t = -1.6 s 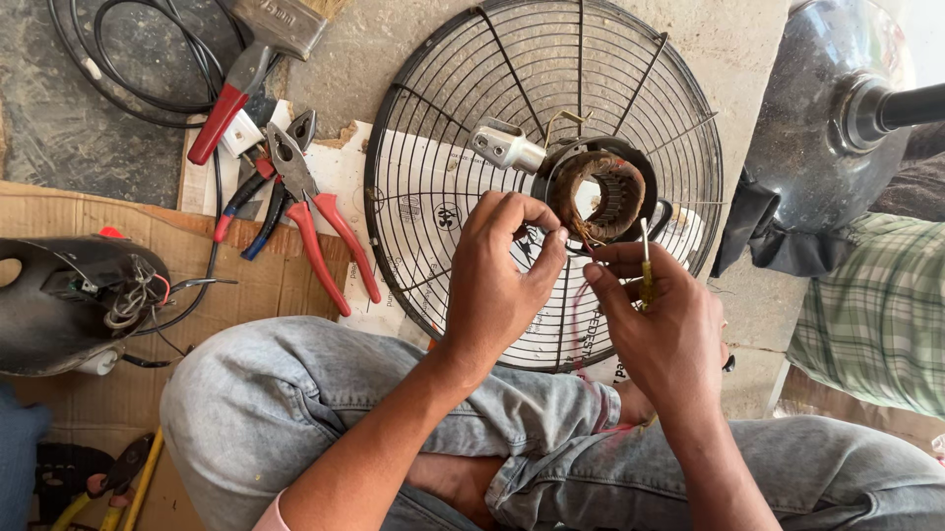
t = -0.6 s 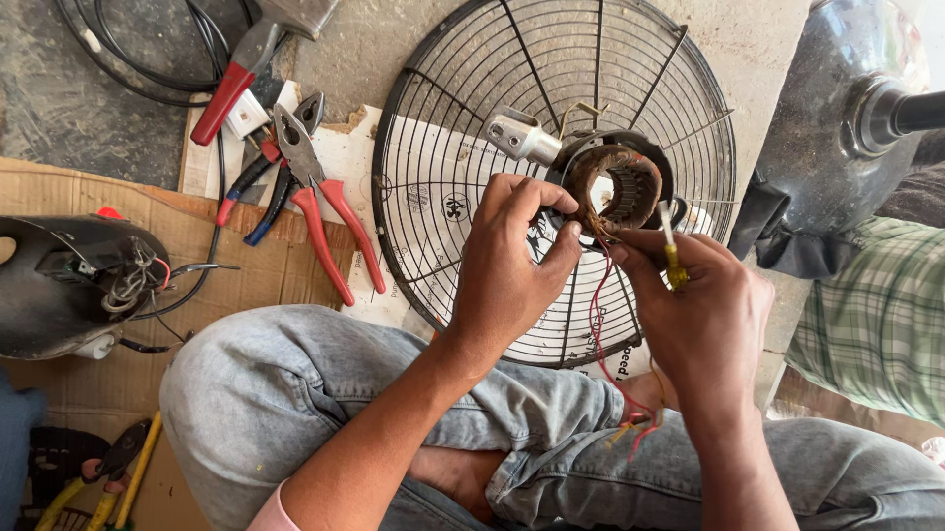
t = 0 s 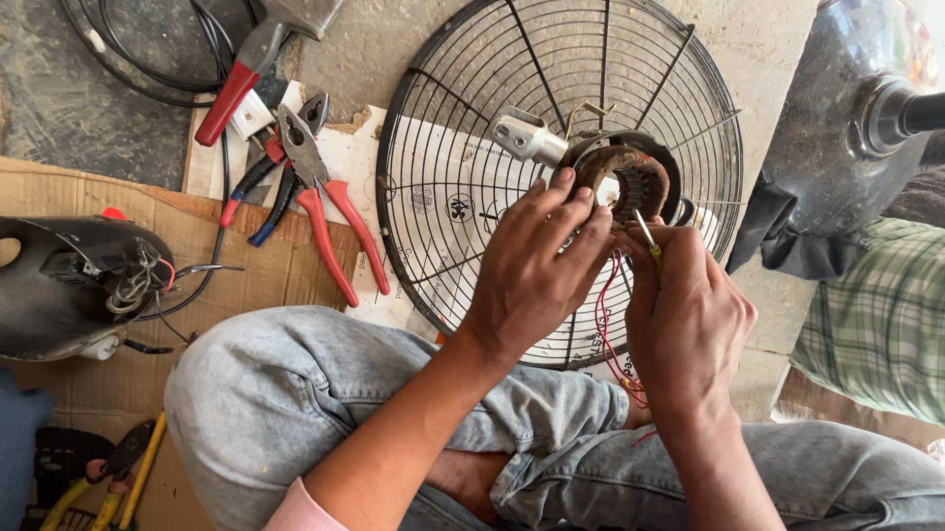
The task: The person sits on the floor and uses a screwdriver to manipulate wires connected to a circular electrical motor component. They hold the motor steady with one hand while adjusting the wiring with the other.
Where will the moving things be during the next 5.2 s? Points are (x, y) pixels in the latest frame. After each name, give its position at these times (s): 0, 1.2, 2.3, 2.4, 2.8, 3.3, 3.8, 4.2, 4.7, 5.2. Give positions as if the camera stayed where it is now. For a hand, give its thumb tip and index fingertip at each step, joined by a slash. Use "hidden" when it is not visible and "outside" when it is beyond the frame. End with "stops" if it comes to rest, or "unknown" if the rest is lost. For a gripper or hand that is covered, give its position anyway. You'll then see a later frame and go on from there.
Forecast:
yellow-handled screwdriver: (653, 246) (635, 253) (606, 266) (606, 267) (597, 267) (591, 258) (604, 270) (591, 262) (639, 237) (642, 215)
red and yellow lead wires: (604, 313) (585, 310) (571, 307) (571, 306) (559, 298) (558, 295) (571, 302) (562, 296) (580, 311) (581, 315)
left hand: (606, 238)/(602, 205) (572, 240)/(571, 236) (587, 249)/(574, 240) (588, 251)/(576, 240) (586, 245)/(574, 241) (584, 247)/(579, 226) (596, 252)/(578, 246) (590, 245)/(571, 244) (588, 255)/(584, 243) (587, 260)/(576, 252)
right hand: (633, 242)/(654, 246) (601, 244)/(613, 217) (610, 284)/(614, 254) (609, 285)/(613, 255) (593, 278)/(594, 281) (579, 271)/(587, 262) (607, 287)/(600, 275) (589, 284)/(584, 271) (595, 233)/(617, 209) (609, 204)/(622, 205)

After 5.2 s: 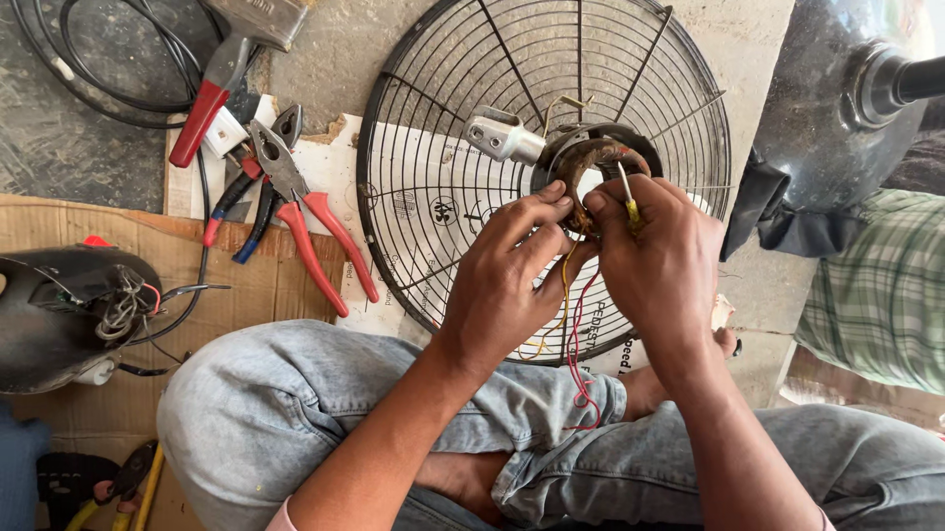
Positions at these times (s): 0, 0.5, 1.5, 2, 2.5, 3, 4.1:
yellow-handled screwdriver: (631, 205) (612, 181) (682, 252) (659, 276) (656, 280) (659, 263) (658, 229)
red and yellow lead wires: (574, 310) (569, 305) (590, 309) (585, 313) (551, 310) (556, 305) (572, 303)
left hand: (577, 254)/(566, 246) (572, 245)/(560, 231) (584, 250)/(574, 211) (588, 258)/(579, 234) (565, 262)/(588, 246) (562, 277)/(580, 264) (565, 243)/(545, 235)
right hand: (597, 196)/(611, 196) (589, 187)/(593, 174) (636, 244)/(639, 227) (623, 287)/(646, 229) (643, 288)/(645, 260) (645, 275)/(640, 248) (623, 244)/(635, 234)

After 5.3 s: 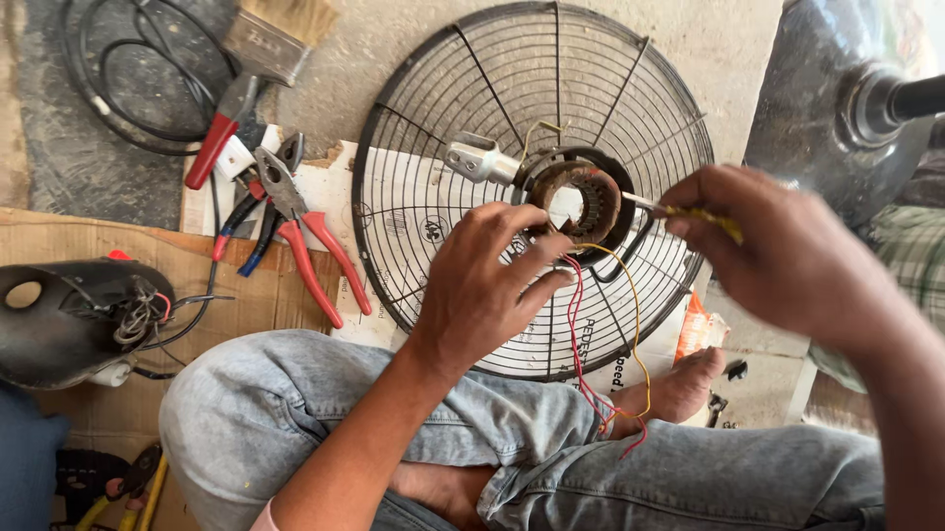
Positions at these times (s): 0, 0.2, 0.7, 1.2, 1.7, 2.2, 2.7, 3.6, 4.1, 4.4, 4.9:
yellow-handled screwdriver: (679, 212) (694, 242) (656, 240) (642, 240) (616, 252) (601, 249) (590, 268) (571, 226) (611, 239) (580, 258) (581, 253)
red and yellow lead wires: (576, 313) (571, 314) (527, 314) (463, 286) (489, 304) (502, 318) (505, 317) (501, 310) (497, 311) (501, 318) (535, 313)
left hand: (570, 277)/(566, 240) (564, 269)/(578, 256) (532, 261)/(538, 249) (509, 204)/(506, 204) (522, 211)/(533, 204) (543, 249)/(536, 231) (529, 246)/(536, 228) (532, 243)/(535, 221) (533, 237)/(541, 217) (531, 238)/(542, 222) (540, 243)/(544, 233)
right hand: (667, 217)/(661, 201) (658, 263)/(683, 250) (639, 255)/(651, 241) (597, 248)/(613, 240) (598, 258)/(596, 233) (587, 255)/(583, 228) (579, 252)/(573, 226) (593, 220)/(583, 201) (573, 245)/(589, 222) (571, 268)/(580, 232) (570, 246)/(582, 207)

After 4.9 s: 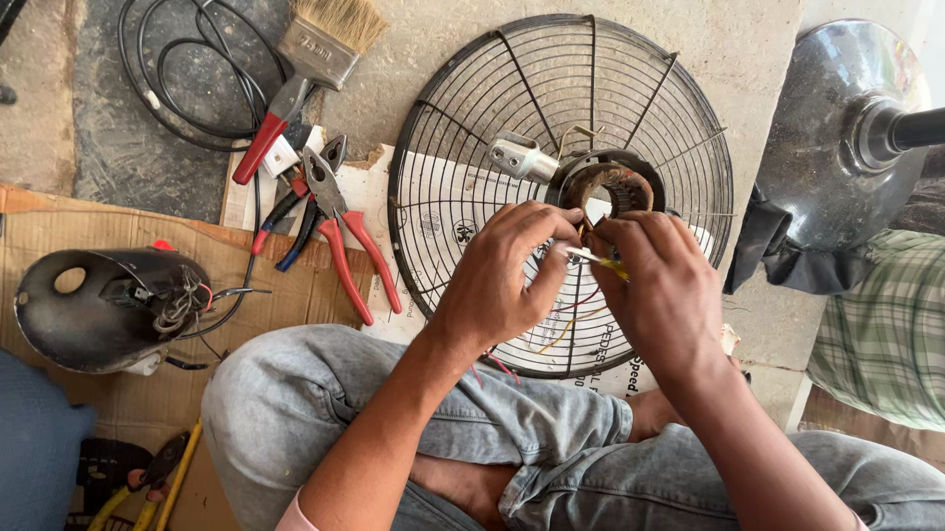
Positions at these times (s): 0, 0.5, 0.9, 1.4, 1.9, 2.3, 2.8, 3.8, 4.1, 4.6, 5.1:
yellow-handled screwdriver: (602, 261) (656, 250) (618, 281) (602, 266) (597, 259) (622, 230) (586, 225) (598, 172) (652, 304) (563, 306) (527, 275)
red and yellow lead wires: (558, 317) (596, 306) (551, 296) (545, 295) (550, 293) (554, 291) (556, 289) (506, 280) (504, 284) (496, 284) (502, 276)
left hand: (566, 250)/(571, 241) (596, 259)/(598, 227) (562, 256)/(561, 241) (556, 257)/(558, 244) (564, 247)/(560, 236) (567, 246)/(564, 241) (569, 239)/(565, 230) (527, 182)/(529, 196) (527, 187)/(531, 195) stops
right hand: (592, 254)/(606, 217) (651, 268)/(655, 218) (607, 292)/(612, 260) (604, 277)/(605, 262) (602, 262)/(591, 260) (591, 260)/(615, 217) (593, 234)/(594, 214) (563, 203)/(589, 167) (626, 282)/(615, 293) (527, 299)/(523, 284) (495, 274)/(491, 268)

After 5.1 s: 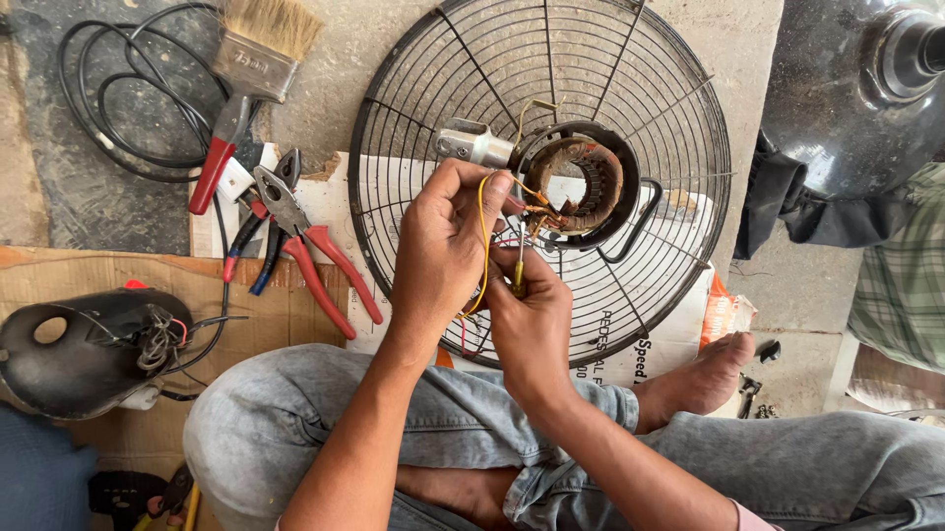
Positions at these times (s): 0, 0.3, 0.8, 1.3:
yellow-handled screwdriver: (518, 265) (527, 271) (568, 270) (706, 281)
red and yellow lead wires: (484, 273) (498, 266) (506, 254) (493, 264)
left hand: (504, 177)/(508, 187) (511, 185)/(518, 193) (518, 182)/(520, 180) (543, 247)/(521, 188)
right hand: (485, 268)/(480, 263) (489, 270)/(483, 267) (547, 249)/(547, 268) (684, 269)/(692, 260)

